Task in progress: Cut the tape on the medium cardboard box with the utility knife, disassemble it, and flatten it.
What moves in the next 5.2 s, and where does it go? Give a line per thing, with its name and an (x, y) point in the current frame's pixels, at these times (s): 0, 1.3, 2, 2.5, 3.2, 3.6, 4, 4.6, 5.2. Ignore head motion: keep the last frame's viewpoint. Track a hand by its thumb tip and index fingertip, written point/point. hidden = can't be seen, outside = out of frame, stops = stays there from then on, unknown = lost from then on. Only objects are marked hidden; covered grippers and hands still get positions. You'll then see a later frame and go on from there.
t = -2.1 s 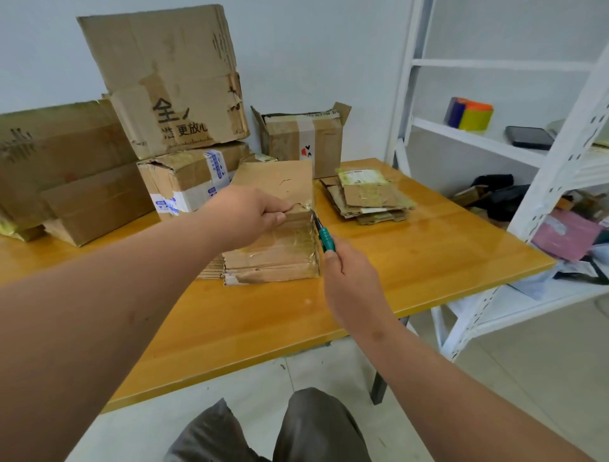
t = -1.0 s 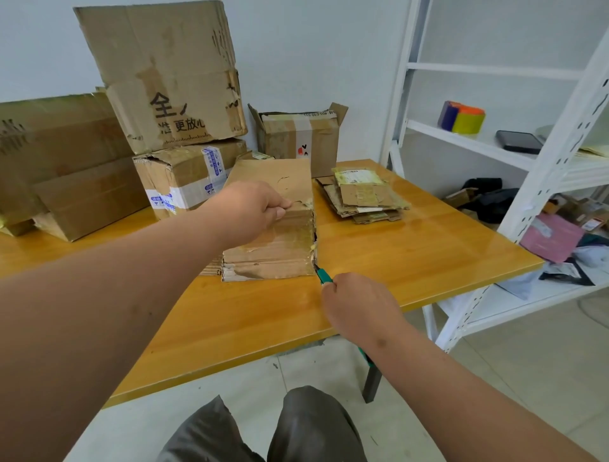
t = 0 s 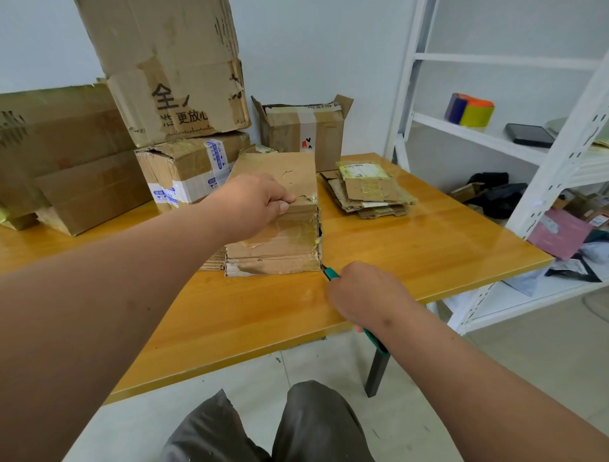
green utility knife: (331, 274) (346, 275) stops
medium plain cardboard box: (274, 217) (207, 231) (204, 233) (206, 232) (198, 238) stops
left hand: (286, 202)/(294, 197) (169, 233)/(185, 203) (166, 215)/(190, 208) (170, 216)/(193, 208) (151, 219)/(189, 210) (181, 262)/(176, 211) (172, 265)/(169, 211) (127, 183)/(107, 171) (133, 183)/(133, 172)
right hand: (341, 287)/(344, 299) (298, 264)/(273, 239) (252, 280)/(244, 267) (188, 304)/(169, 277) (259, 259)/(250, 246) (256, 259)/(269, 213) (269, 262)/(273, 215) (236, 242)/(283, 199) (229, 244)/(303, 193)

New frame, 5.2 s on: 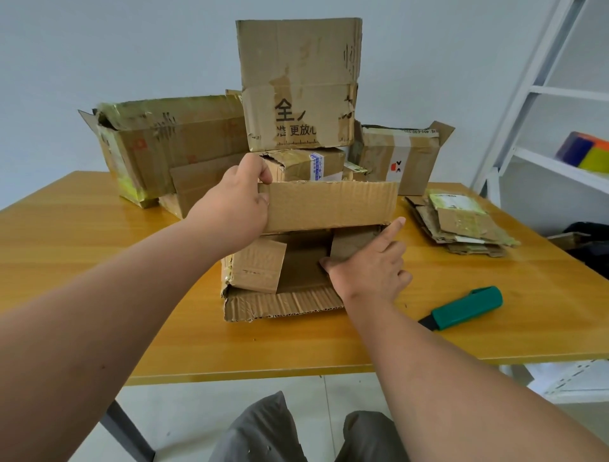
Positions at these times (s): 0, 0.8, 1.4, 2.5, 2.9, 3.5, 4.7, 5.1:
medium plain cardboard box: (303, 248) (309, 241) (317, 251) (327, 267) (333, 271) (334, 283) (320, 298) (315, 296)
left hand: (265, 188)/(268, 178) (297, 243)/(264, 174) (264, 273)/(268, 175) (305, 243)/(315, 188) (318, 252)/(325, 242) (327, 315)/(334, 283) (315, 296)/(304, 258) (294, 312)/(288, 265)
right hand: (322, 255)/(406, 218) (377, 250)/(386, 221) (395, 253)/(383, 255) (423, 247)/(407, 260) (478, 242)/(460, 248) (469, 295)/(464, 282) (334, 289)/(342, 260) (334, 289)/(343, 260)

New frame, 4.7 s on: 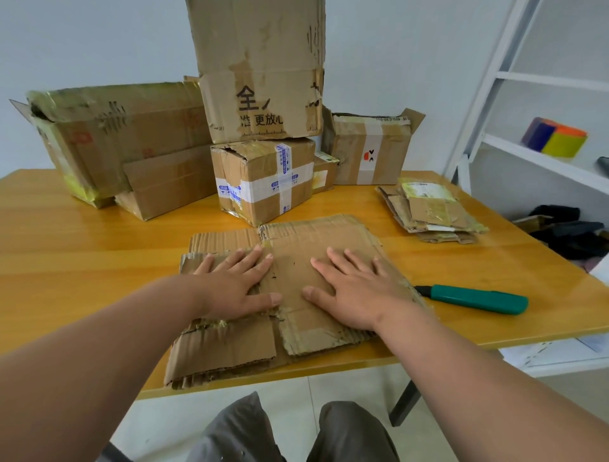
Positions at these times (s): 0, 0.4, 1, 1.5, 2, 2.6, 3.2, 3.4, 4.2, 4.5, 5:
medium plain cardboard box: (290, 295) (286, 293) (289, 290) (299, 293) (319, 271) (412, 221) (435, 227) (430, 229) (434, 230) (436, 227) (456, 222)
left hand: (282, 296)/(273, 254) (262, 313)/(256, 263) (256, 318)/(253, 264) (251, 327)/(250, 262) (244, 294)/(240, 232) (350, 192)/(335, 146) (419, 208)/(420, 189) (426, 242)/(420, 218) (424, 255)/(417, 225) (403, 219)/(407, 212) (343, 204)/(340, 210)
right hand: (304, 286)/(313, 255) (304, 286)/(314, 255) (342, 276)/(371, 255) (385, 275)/(396, 266) (433, 257)/(450, 234) (533, 234)/(563, 228) (502, 234)/(521, 247) (464, 241)/(520, 231) (434, 240)/(442, 223) (434, 234)/(440, 224) (398, 224)/(389, 216)

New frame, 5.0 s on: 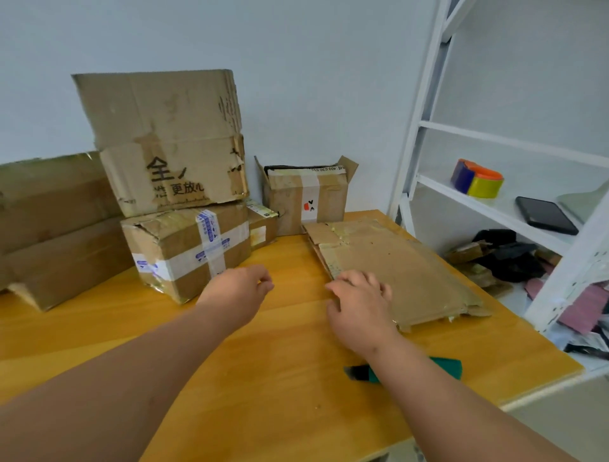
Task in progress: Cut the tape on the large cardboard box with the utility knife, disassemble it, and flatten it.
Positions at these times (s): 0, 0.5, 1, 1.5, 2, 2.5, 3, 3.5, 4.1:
large cardboard box with black Chinese print: (167, 145) (167, 145) (179, 147) (188, 139) (221, 137) (230, 259) (218, 292) (203, 263) (269, 290)
left hand: (270, 277)/(269, 282) (152, 232)/(164, 236) (128, 201)/(92, 152) (118, 175)/(107, 157) (95, 184)/(89, 158) (85, 377)/(67, 364) (53, 393)/(67, 374) outside (53, 293)/(121, 275)
right hand: (329, 295)/(321, 283) (246, 267)/(240, 253) (224, 205)/(241, 169) (235, 197)/(250, 163) (270, 207)/(281, 195) (317, 330)/(322, 355) (307, 373)/(312, 360) (309, 292)/(325, 260) (394, 295)/(409, 282)

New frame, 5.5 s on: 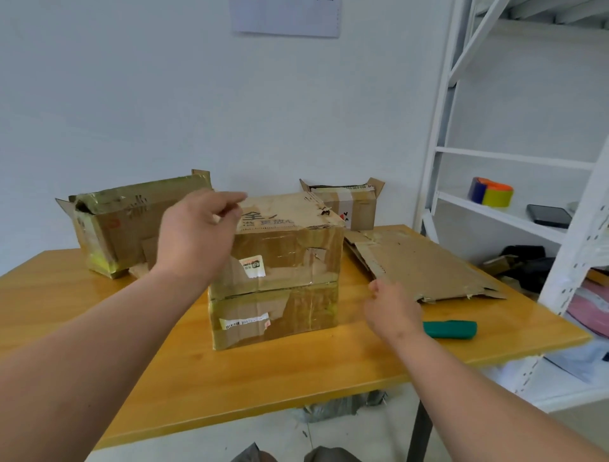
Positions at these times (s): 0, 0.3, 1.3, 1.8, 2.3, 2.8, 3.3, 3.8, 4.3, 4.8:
green utility knife: (443, 330) (469, 336) (440, 247) (435, 247) (425, 247) (414, 261) (397, 293) (393, 311) (388, 317) (382, 302)
left hand: (233, 205)/(241, 191) (270, 219)/(277, 216) (277, 211)/(280, 217) (271, 209)/(275, 216) (271, 209)/(275, 220) (276, 206)/(276, 222) (274, 212)/(278, 221) (264, 217)/(278, 211) (273, 219)/(279, 216) (272, 213)/(274, 212)
right hand: (372, 295)/(369, 284) (401, 330)/(404, 322) (368, 264)/(353, 265) (365, 258)/(350, 250) (364, 253)/(353, 243) (360, 276)/(347, 261) (361, 302)/(348, 292) (362, 312)/(356, 314) (363, 317)/(359, 322) (360, 306)/(355, 306)

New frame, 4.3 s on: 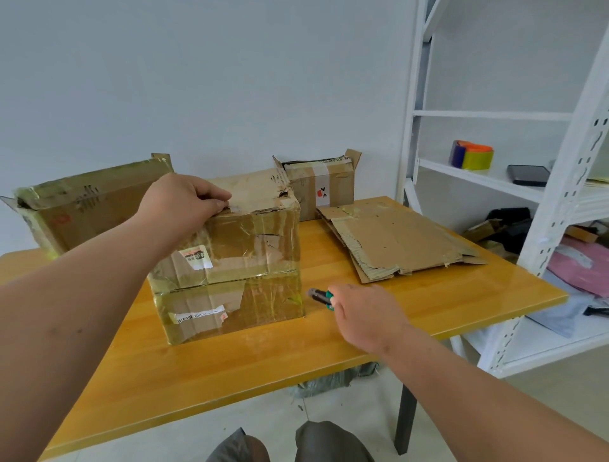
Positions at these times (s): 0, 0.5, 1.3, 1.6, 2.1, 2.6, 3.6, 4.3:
green utility knife: (324, 298) (321, 286) (319, 282) (318, 293) (322, 307) (323, 305) (312, 312) (327, 327)
left hand: (224, 199)/(231, 195) (221, 192)/(225, 192) (217, 197)/(226, 193) (248, 212)/(239, 207) (246, 212)/(238, 202) (242, 211)/(237, 200) (240, 210)/(238, 199) (217, 214)/(215, 205)
right hand: (333, 295)/(329, 300) (328, 283)/(324, 284) (325, 280)/(322, 279) (326, 295)/(324, 296) (330, 308)/(334, 317) (330, 301)/(337, 312) (320, 306)/(327, 315) (317, 287)/(314, 298)

